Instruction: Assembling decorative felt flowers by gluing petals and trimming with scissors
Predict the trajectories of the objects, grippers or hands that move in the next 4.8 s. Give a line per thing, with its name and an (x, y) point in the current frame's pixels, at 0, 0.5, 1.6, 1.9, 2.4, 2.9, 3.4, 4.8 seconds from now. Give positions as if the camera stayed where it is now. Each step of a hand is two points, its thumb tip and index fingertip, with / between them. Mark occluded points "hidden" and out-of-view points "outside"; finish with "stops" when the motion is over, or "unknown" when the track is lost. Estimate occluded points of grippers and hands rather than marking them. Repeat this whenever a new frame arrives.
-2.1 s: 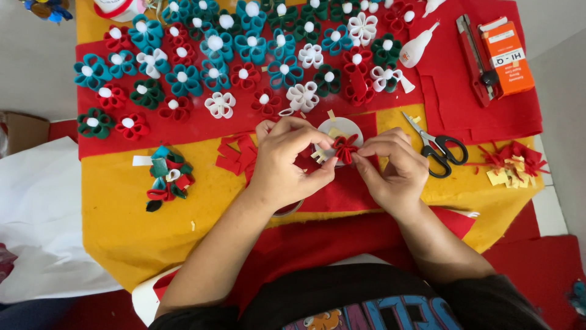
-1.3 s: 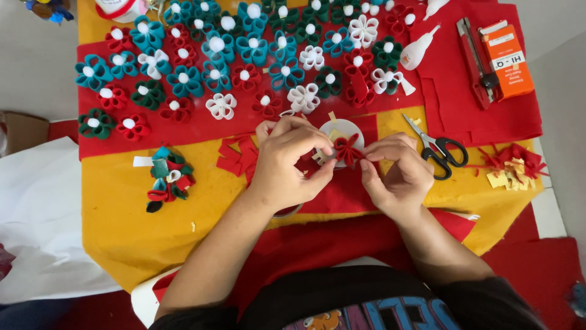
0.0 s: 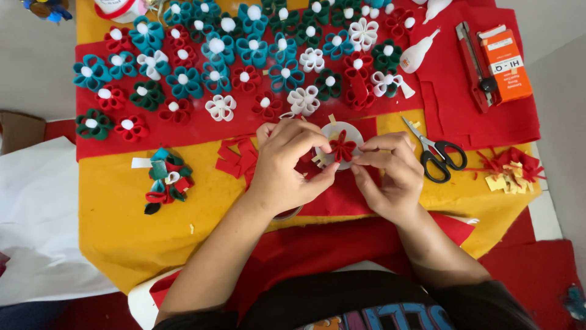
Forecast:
black-handled scissors: (431, 150) (431, 150) (432, 149) (451, 162) (371, 218) (372, 212) (370, 210) (368, 221)
left hand: (339, 161)/(327, 154) (339, 162)/(333, 151) (354, 174)/(341, 112) (351, 173)/(330, 159) (377, 235)/(356, 239) (371, 231)/(367, 222) (374, 225)/(356, 231) (368, 232)/(352, 239)
right hand: (354, 161)/(355, 160) (352, 160)/(346, 158) (444, 162)/(450, 143) (453, 175)/(482, 162) (388, 223)/(394, 215) (362, 221)/(378, 189) (399, 181)/(399, 181) (504, 141)/(498, 141)

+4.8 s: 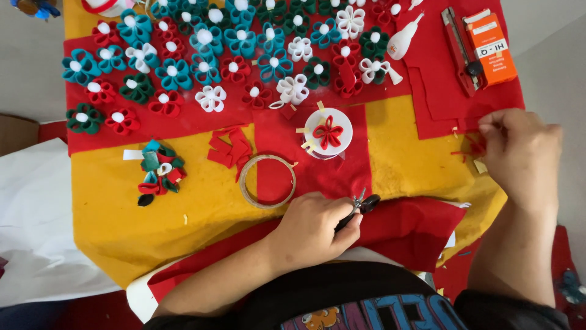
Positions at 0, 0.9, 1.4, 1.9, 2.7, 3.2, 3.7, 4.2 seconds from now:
black-handled scissors: (358, 206) (342, 178) (340, 225) (342, 217) (363, 128) (365, 125) (356, 122) (348, 124)
left hand: (358, 217)/(342, 224) (354, 200)/(354, 187) (365, 270)/(365, 195) (371, 277)/(360, 181) (340, 178)/(327, 115) (335, 174)/(348, 124) (338, 166)/(344, 125) (340, 163)/(341, 122)
right hand: (491, 126)/(486, 126) (355, 223)/(371, 165) (364, 234)/(365, 206) (378, 264)/(383, 182) (366, 170)/(377, 116) (364, 163)/(377, 108) (356, 163)/(366, 107) (340, 165)/(344, 105)

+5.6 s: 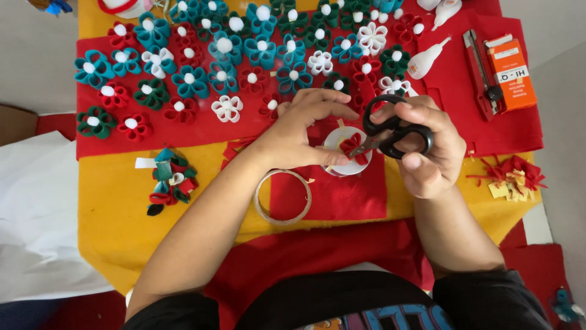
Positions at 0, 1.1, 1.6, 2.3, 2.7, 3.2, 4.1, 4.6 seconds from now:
black-handled scissors: (381, 138) (387, 130) (384, 139) (383, 136) (385, 135) (419, 122) (397, 124) (420, 124)
left hand: (349, 167)/(355, 118) (335, 148)/(337, 141) (339, 155)/(341, 145) (351, 171)/(336, 149) (346, 163)/(337, 152) (353, 181)/(362, 127) (355, 166)/(355, 144) (353, 164)/(352, 137)
right hand: (412, 156)/(406, 106) (418, 152)/(419, 98) (404, 165)/(408, 118) (404, 161)/(410, 116) (403, 161)/(413, 116) (440, 150)/(468, 102) (398, 149)/(438, 98) (444, 148)/(476, 95)

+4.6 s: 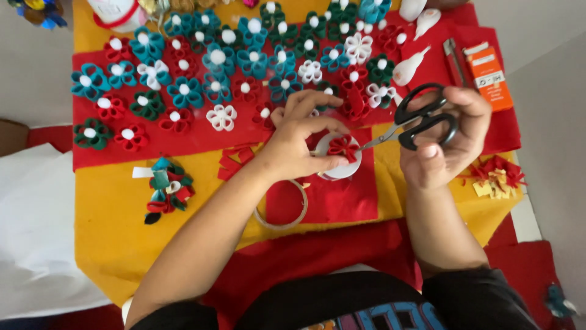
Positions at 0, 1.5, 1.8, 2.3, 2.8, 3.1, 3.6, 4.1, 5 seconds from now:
black-handled scissors: (407, 125) (392, 144) (386, 144) (375, 139) (407, 125) (401, 127) (378, 136) (422, 122) (403, 199)
left hand: (345, 165)/(344, 139) (351, 166)/(342, 142) (352, 171)/(344, 142) (353, 162)/(344, 142) (350, 162)/(342, 142) (350, 163)/(344, 142) (350, 164)/(344, 144) (349, 188)/(345, 138) (324, 150)/(321, 149)
right hand: (429, 146)/(456, 96) (395, 172)/(433, 124) (390, 168)/(426, 123) (372, 165)/(407, 112) (414, 147)/(449, 97) (403, 148)/(441, 100) (374, 162)/(411, 109) (446, 141)/(480, 95) (391, 193)/(419, 202)

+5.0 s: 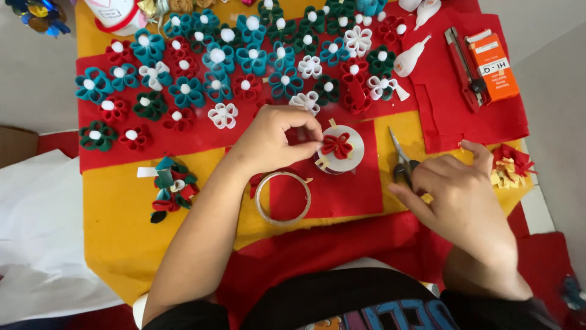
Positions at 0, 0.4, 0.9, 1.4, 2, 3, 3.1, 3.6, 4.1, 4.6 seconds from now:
left hand: (322, 146)/(319, 145) (327, 155)/(327, 149) (325, 158)/(327, 152) (333, 168)/(326, 159) (340, 166)/(321, 151) (340, 166)/(322, 148) (339, 167)/(322, 149) (342, 164)/(325, 148) (340, 162)/(324, 148) (338, 158)/(321, 145)
right hand: (392, 187)/(421, 196) (357, 162)/(357, 147) (359, 159)/(357, 143) (360, 145)/(355, 142) (344, 168)/(353, 117) (347, 165)/(350, 113) (352, 167)/(351, 116) (350, 161)/(344, 117) (347, 163)/(341, 119) (344, 161)/(339, 118)

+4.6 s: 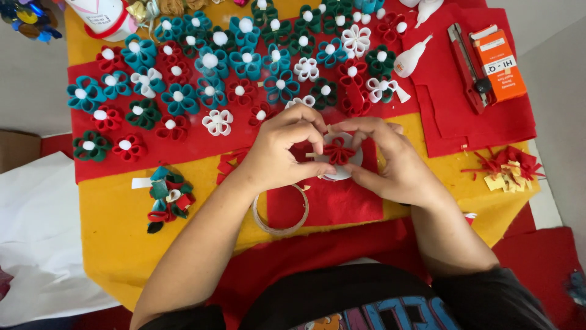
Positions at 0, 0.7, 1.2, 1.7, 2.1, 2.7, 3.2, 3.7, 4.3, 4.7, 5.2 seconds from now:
left hand: (338, 167)/(319, 153) (331, 165)/(322, 148) (332, 168)/(323, 147) (326, 150)/(327, 146) (329, 155)/(329, 151) (329, 157)/(328, 153) (322, 150)/(322, 148) (334, 165)/(328, 156) stops
right hand: (345, 167)/(339, 124) (340, 172)/(339, 127) (349, 172)/(361, 145) (352, 155)/(353, 151) (354, 160)/(358, 156) (352, 166)/(356, 164) (360, 157)/(361, 155) (347, 174)/(345, 158) (336, 174)/(339, 163) (335, 176)/(339, 164) (359, 169)/(360, 163)

